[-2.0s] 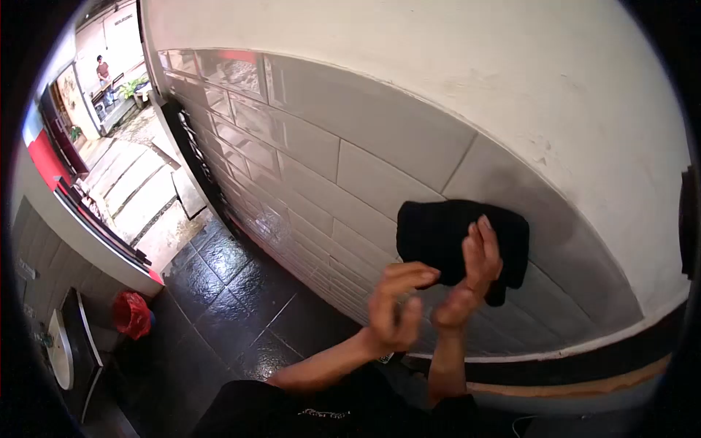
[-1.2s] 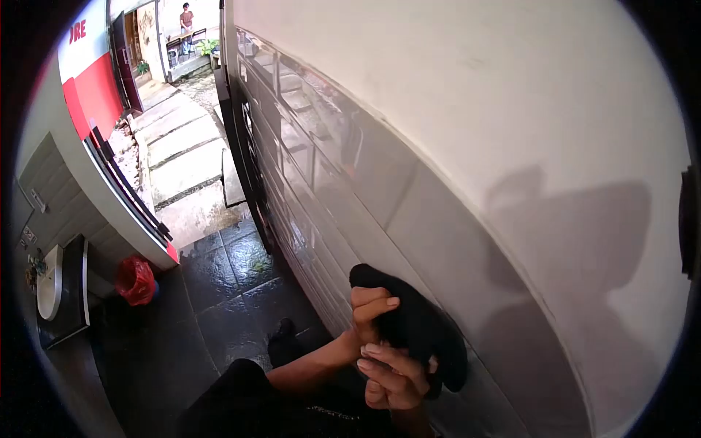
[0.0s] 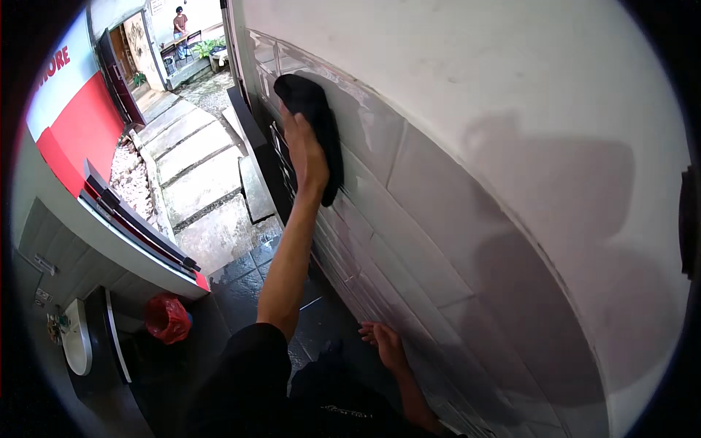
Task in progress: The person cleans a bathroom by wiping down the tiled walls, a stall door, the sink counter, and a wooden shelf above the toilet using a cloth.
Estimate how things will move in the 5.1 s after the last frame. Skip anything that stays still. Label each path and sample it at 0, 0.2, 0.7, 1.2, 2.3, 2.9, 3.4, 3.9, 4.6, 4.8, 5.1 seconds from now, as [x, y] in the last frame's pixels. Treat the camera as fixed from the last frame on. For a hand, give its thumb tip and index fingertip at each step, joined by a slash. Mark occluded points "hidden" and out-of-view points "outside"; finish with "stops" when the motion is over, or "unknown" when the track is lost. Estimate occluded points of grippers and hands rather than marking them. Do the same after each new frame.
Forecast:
black cleaning cloth: [315, 129] [393, 220] [526, 426] outside [130, 409] [100, 372] [97, 362] [86, 321] [86, 322] [90, 339] [87, 305]
left hand: [301, 117]/[285, 104] [410, 238]/[344, 178] [536, 435]/[538, 423] outside outside outside [133, 434]/[139, 435] [95, 398]/[103, 402] stops
right hand: [376, 325]/[363, 324] [395, 357]/[380, 354] [442, 424]/[426, 420] outside/[406, 432] [127, 406]/[124, 399] [102, 380]/[98, 368] [97, 370]/[94, 357] [84, 327]/[85, 314] [85, 331]/[85, 318] [90, 347]/[90, 334] [85, 312]/[87, 300]

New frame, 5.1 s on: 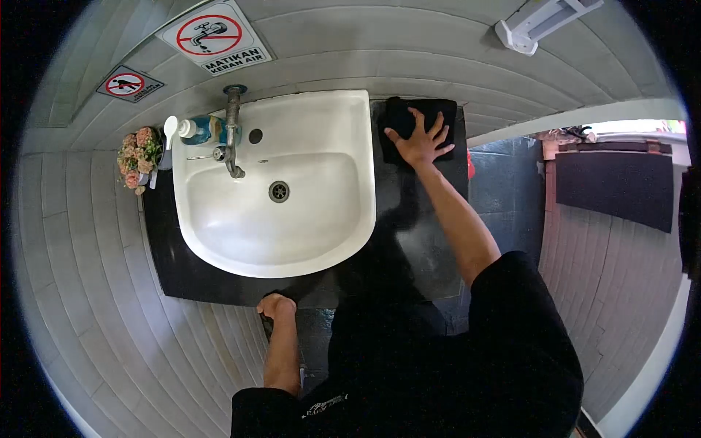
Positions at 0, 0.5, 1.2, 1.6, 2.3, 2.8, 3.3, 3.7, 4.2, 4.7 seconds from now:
black cleaning cloth: [419, 128] [418, 196] [412, 224] [437, 142] [408, 191] [350, 283] [239, 296] [176, 294] [224, 306] [388, 297]
left hand: [260, 309]/[275, 304] [261, 309]/[275, 303] [258, 305]/[277, 302] [259, 308]/[275, 302] [258, 311]/[275, 302] [261, 307]/[276, 299] [258, 347]/[267, 340] [294, 359]/[300, 354] [310, 366]/[314, 359] [371, 328]/[373, 321]
right hand: [386, 136]/[413, 114] [388, 207]/[411, 180] [387, 246]/[402, 215] [413, 149]/[437, 126] [380, 207]/[394, 181] [340, 304]/[335, 284] [258, 317]/[235, 307] [195, 306]/[178, 307] [250, 316]/[226, 322] [400, 316]/[379, 306]

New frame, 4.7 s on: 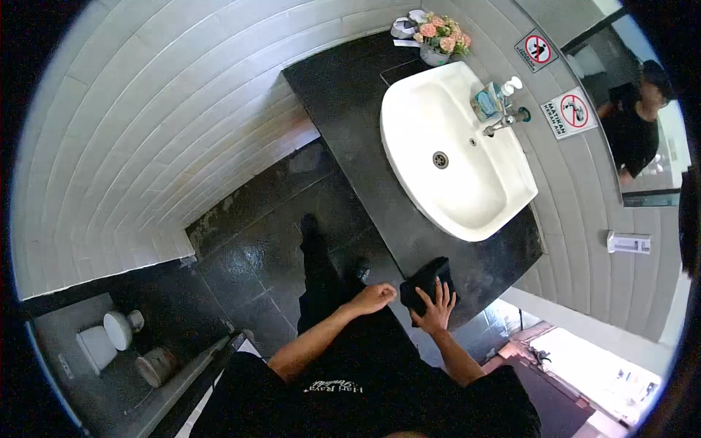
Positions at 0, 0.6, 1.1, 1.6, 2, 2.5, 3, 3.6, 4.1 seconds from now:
black cleaning cloth: [428, 287] [359, 167] [304, 84] [368, 186] [431, 296] [401, 248] [338, 139] [307, 98] [419, 267]
left hand: [391, 293]/[391, 291] [328, 224]/[330, 219] [252, 226]/[254, 221] [296, 253]/[298, 250] [331, 273]/[333, 268] [313, 261]/[315, 256] [271, 206]/[275, 206] [262, 224]/[266, 226] [346, 243]/[342, 224]
right hand: [411, 309]/[416, 286] [341, 186]/[346, 157] [293, 104]/[284, 84] [354, 217]/[347, 190] [415, 320]/[419, 300] [390, 277]/[388, 251] [326, 168]/[318, 142] [301, 126]/[290, 101] [400, 290]/[406, 268]

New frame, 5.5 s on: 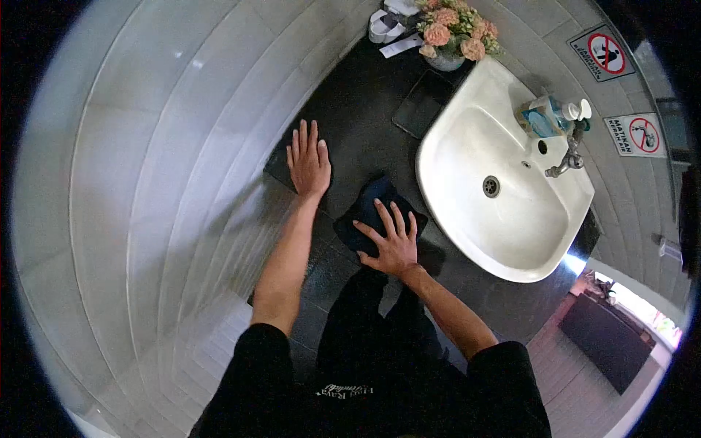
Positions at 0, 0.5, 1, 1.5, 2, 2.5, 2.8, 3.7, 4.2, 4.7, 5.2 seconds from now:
black cleaning cloth: [379, 218] [354, 125] [398, 232] [531, 301] [582, 248] [562, 264] [558, 258] [560, 193] [545, 179] [532, 176] [519, 189]
left hand: [326, 146]/[318, 125] [301, 138]/[302, 124] [313, 142]/[307, 127] [397, 217]/[374, 202] [460, 238]/[435, 228] [457, 239]/[433, 227] [451, 241]/[431, 229] stops
right hand: [361, 254]/[358, 224] [333, 142]/[337, 115] [371, 260]/[380, 232] [513, 303]/[530, 293] [572, 238]/[586, 237] [555, 266]/[566, 263] [557, 260]/[572, 246] [546, 200]/[565, 170] [537, 192]/[543, 163] [531, 182]/[514, 165] [517, 201]/[503, 182]

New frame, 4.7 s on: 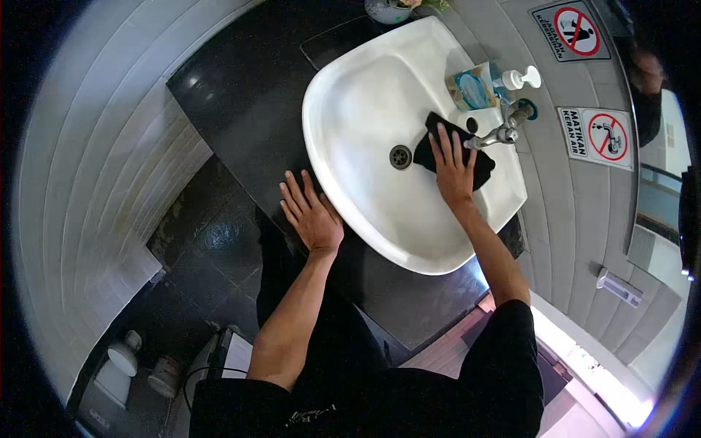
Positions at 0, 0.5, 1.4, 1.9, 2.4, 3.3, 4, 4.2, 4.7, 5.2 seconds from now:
black cleaning cloth: [452, 153] [435, 167] [369, 228] [395, 191] [400, 229] [484, 289] [469, 310] [498, 279] [488, 287] [476, 284]
right hand: [450, 161]/[432, 134] [429, 180]/[416, 154] [370, 228]/[371, 196] [379, 190]/[399, 158] [422, 234]/[407, 222] [477, 277]/[500, 275] [456, 307]/[482, 300] [492, 262]/[513, 262] [475, 283]/[499, 272] [461, 292]/[488, 267]

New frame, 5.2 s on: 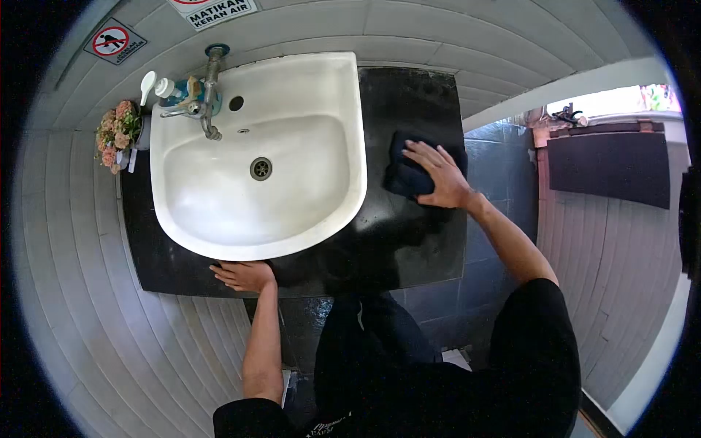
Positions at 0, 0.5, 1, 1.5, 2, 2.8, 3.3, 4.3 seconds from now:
black cleaning cloth: [422, 169] [409, 191] [409, 242] [406, 266] [374, 283] [369, 244] [393, 248] [437, 283]
left hand: [235, 253]/[215, 260] [234, 253]/[214, 260] [233, 253]/[213, 259] [233, 255]/[214, 258] [248, 279]/[229, 269] [305, 404]/[308, 400] [305, 375]/[305, 369] [345, 378]/[345, 372]
right hand: [419, 190]/[409, 142] [408, 212]/[386, 169] [403, 261]/[391, 217] [400, 285]/[391, 245] [374, 296]/[364, 262] [358, 249]/[373, 216] [375, 259]/[389, 225] [453, 300]/[414, 296]

